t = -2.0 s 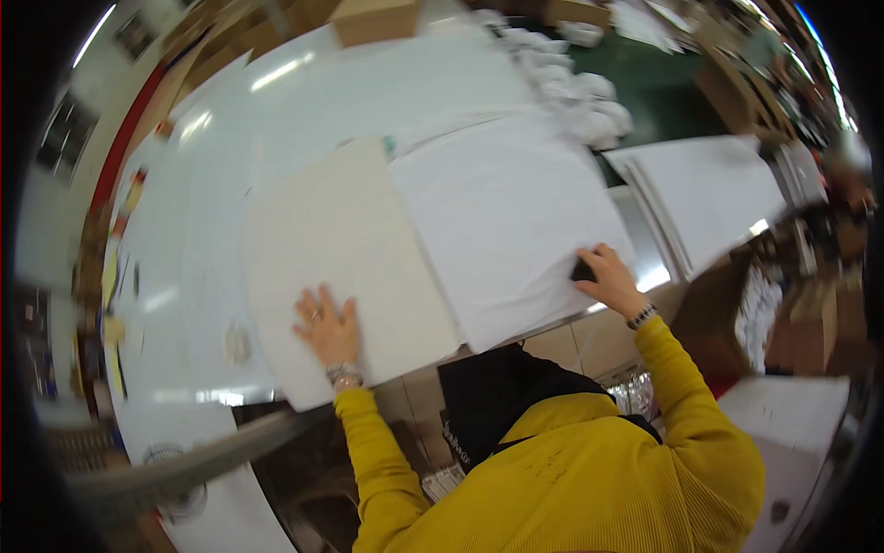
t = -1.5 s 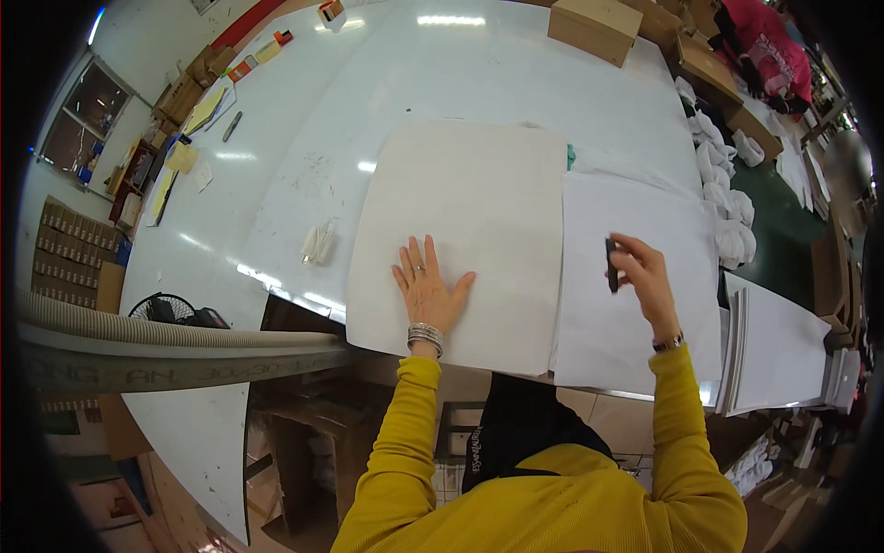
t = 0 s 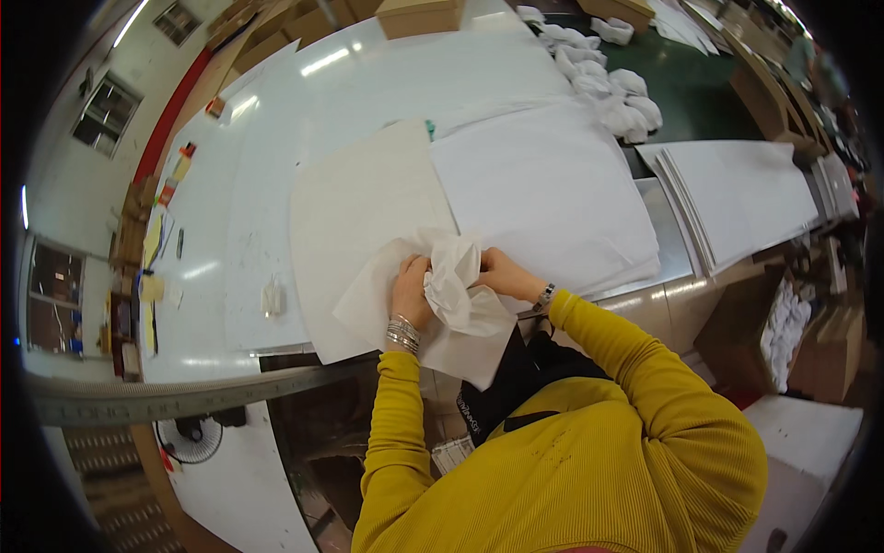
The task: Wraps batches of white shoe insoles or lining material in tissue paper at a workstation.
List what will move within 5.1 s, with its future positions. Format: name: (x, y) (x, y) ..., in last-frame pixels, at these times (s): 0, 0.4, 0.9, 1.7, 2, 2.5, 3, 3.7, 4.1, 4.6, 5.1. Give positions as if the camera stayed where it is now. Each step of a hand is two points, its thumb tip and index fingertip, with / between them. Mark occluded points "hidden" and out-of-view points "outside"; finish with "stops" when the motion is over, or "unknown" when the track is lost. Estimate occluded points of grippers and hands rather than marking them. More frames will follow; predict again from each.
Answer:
small black block: hidden (603, 251) (577, 243) (578, 259) (591, 267) stops
tissue paper wad: (435, 297) (495, 169) (558, 196) (560, 181) (526, 200) (537, 191) (525, 196) (534, 152) (565, 186) (564, 233) (546, 183)
left hand: (440, 276)/(433, 261) (492, 175)/(502, 147) (559, 211)/(557, 186) (542, 200)/(538, 183) (533, 188)/(535, 190) (520, 226)/(510, 189) (502, 208)/(492, 174) (518, 181)/(510, 142) (560, 204)/(567, 195) (551, 170)/(570, 171) (562, 166)/(548, 152)
right hand: (464, 268)/(458, 258) (599, 259)/(603, 247) (575, 257)/(578, 239) (574, 271)/(575, 252) (563, 209)/(547, 180) (519, 206)/(513, 187) (520, 206)/(519, 192) (564, 185)/(567, 180) (571, 157)/(566, 154) (586, 245)/(565, 158) (581, 223)/(575, 216)

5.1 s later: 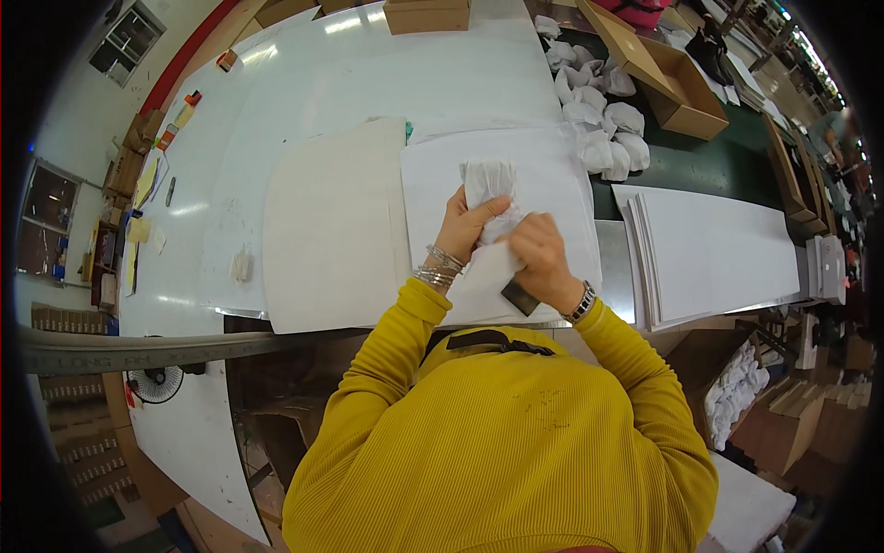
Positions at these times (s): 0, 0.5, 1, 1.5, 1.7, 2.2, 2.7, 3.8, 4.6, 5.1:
small black block: (521, 296) (521, 296) (521, 296) (521, 296) (521, 296) (521, 296) (525, 291) (342, 226) (471, 269) (549, 296)
tissue paper wad: (489, 214) (512, 215) (504, 251) (525, 254) (551, 268) (614, 167) (660, 79) stops
tissue paper wad: hidden hidden hidden hidden hidden (326, 236) (326, 236) (309, 244) (391, 267) (471, 189)
left hand: (504, 203)/(498, 184) (514, 222)/(506, 176) (507, 245)/(510, 210) (546, 267)/(543, 228) (570, 279)/(566, 266) (436, 231)/(418, 211) (357, 261)/(327, 248) (349, 280)/(315, 252) (400, 262)/(386, 241) (464, 190)/(469, 179)
right hand: (507, 262)/(499, 257) (518, 218)/(539, 159) (509, 242)/(511, 221) (547, 267)/(556, 226) (561, 268)/(566, 262) (578, 248)/(586, 215) (536, 315)/(531, 272) (358, 228)/(349, 223) (419, 249)/(411, 242) (548, 313)/(554, 288)

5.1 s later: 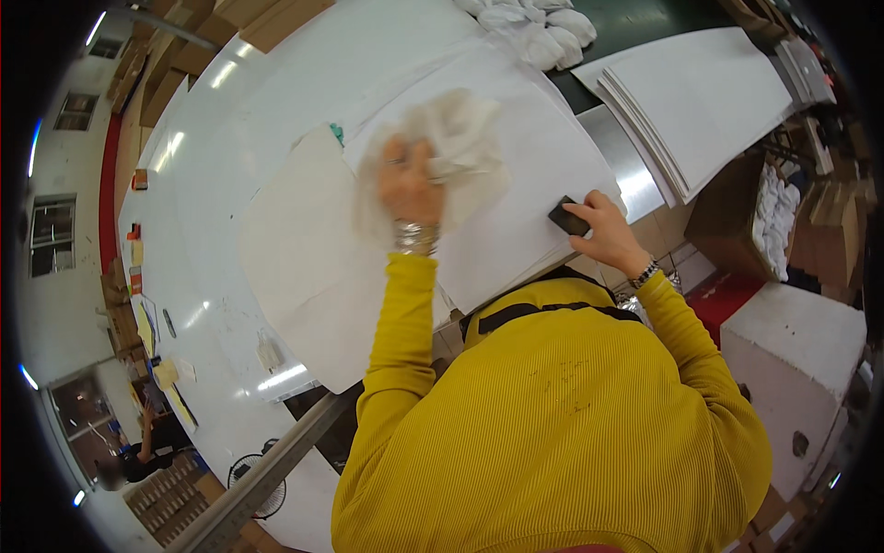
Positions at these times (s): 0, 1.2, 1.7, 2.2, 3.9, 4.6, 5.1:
tissue paper wad: (435, 159) (488, 159) (488, 143) (478, 163) (427, 128) (496, 199) (483, 209)
left hand: (428, 162)/(427, 149) (476, 178)/(475, 185) (510, 185)/(496, 159) (467, 169)/(462, 177) (465, 128)/(449, 101) (488, 165)/(497, 153) (463, 158)/(482, 153)
right hand: (577, 236)/(571, 208) (549, 231)/(537, 216) (500, 176)/(475, 158) (492, 140)/(478, 134) (468, 109)/(460, 91) (499, 171)/(472, 146) (503, 209)/(474, 186)

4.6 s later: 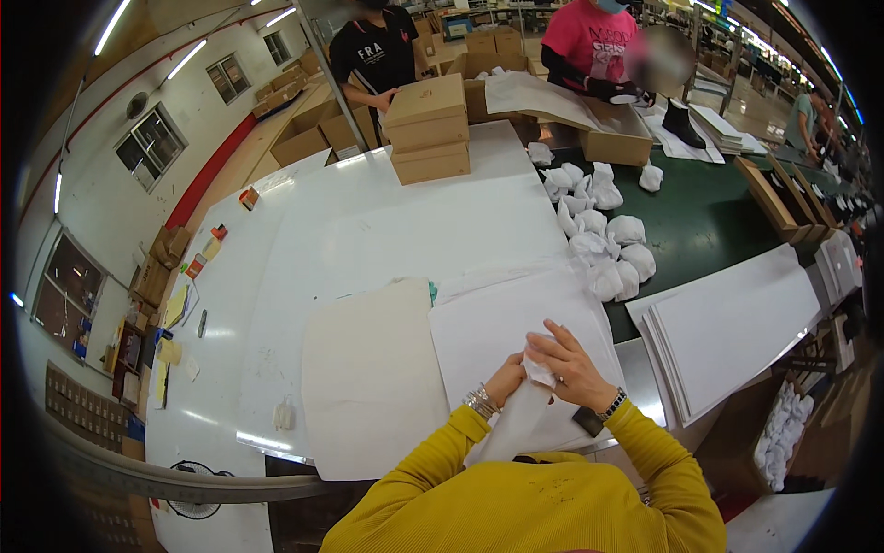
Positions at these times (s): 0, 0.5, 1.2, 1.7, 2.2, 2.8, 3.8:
tissue paper wad: (532, 394) (505, 394) (572, 365) (635, 432) (594, 411) (592, 405) (738, 264)
left hand: (535, 367)/(546, 359) (520, 356)/(535, 356) (569, 358)/(589, 349) (633, 464)/(660, 442) (612, 394)/(618, 393) (593, 421)/(599, 377) (388, 411)/(362, 395)
right hand: (542, 374)/(530, 350) (534, 403)/(520, 380) (583, 379)/(601, 350) (648, 459)/(671, 435) (603, 446)/(643, 400) (610, 408)/(613, 379) (586, 431)/(587, 396)

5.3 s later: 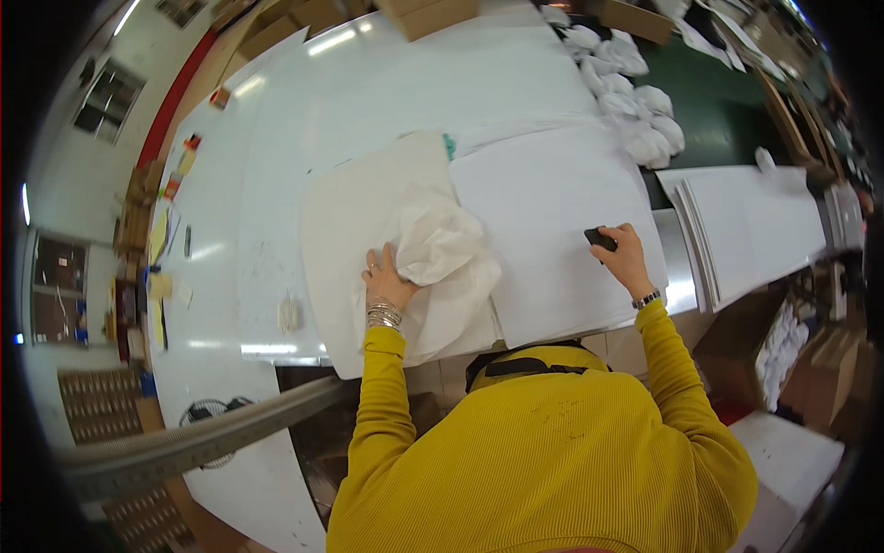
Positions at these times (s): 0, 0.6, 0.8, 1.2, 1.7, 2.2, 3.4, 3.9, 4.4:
small black block: (601, 239) (613, 283) (616, 286) (615, 273) (632, 280) (624, 297) stops
tissue paper wad: (431, 263) (557, 234) (574, 237) (577, 231) (575, 219) (588, 208) (541, 192) (573, 159) (595, 239)
left hand: (420, 275)/(393, 254) (557, 249)/(569, 233) (579, 267)/(583, 249) (591, 300)/(602, 272) (568, 237)/(562, 233) (567, 205)/(564, 189) (544, 203)/(543, 178) (568, 196)/(558, 166) (606, 218)/(614, 223)
right hand: (594, 249)/(599, 233) (611, 303)/(618, 278) (611, 307)/(617, 280) (611, 284)/(613, 270) (633, 298)/(634, 278) (591, 240)/(583, 218) (565, 211)/(559, 178) (595, 185)/(612, 163) (615, 217)/(616, 193)

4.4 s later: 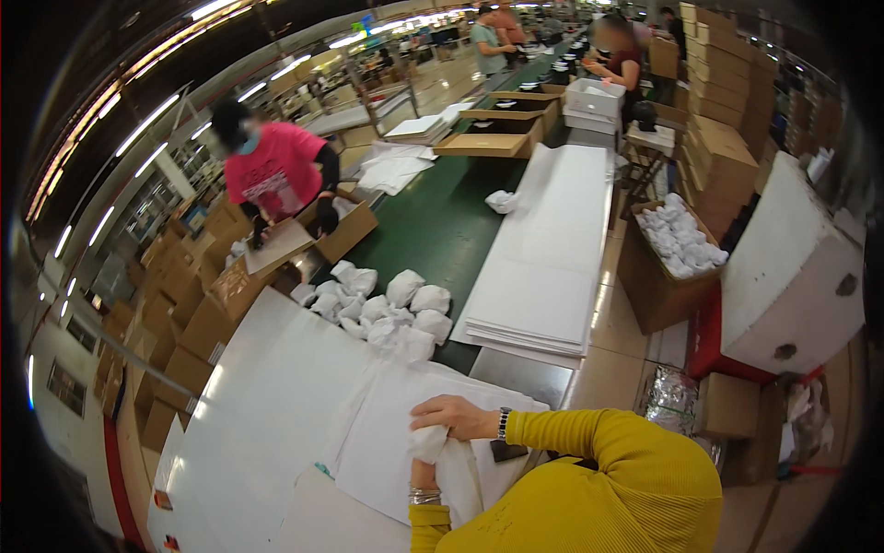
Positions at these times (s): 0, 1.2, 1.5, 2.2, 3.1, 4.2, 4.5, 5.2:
small black block: (507, 449) (507, 449) (507, 449) (507, 449) (507, 449) (322, 543) outside (492, 455)
tissue paper wad: (442, 453) (434, 427) (447, 434) (454, 468) (429, 319) (437, 290) stops
cream tissue paper sheet: (338, 518) (338, 518) (338, 518) (338, 518) (338, 518) outside outside (367, 488)
left hand: (431, 437)/(445, 425) (414, 432)/(415, 414) (454, 442)/(434, 415) (447, 459)/(442, 432) (424, 453)/(395, 442) outside outside (405, 486)/(396, 465)
right hand: (437, 427)/(417, 420) (429, 432)/(419, 378) (455, 442)/(426, 396) (467, 470)/(438, 444) (455, 336)/(444, 339) (346, 543)/(344, 540) outside (511, 461)/(496, 447)

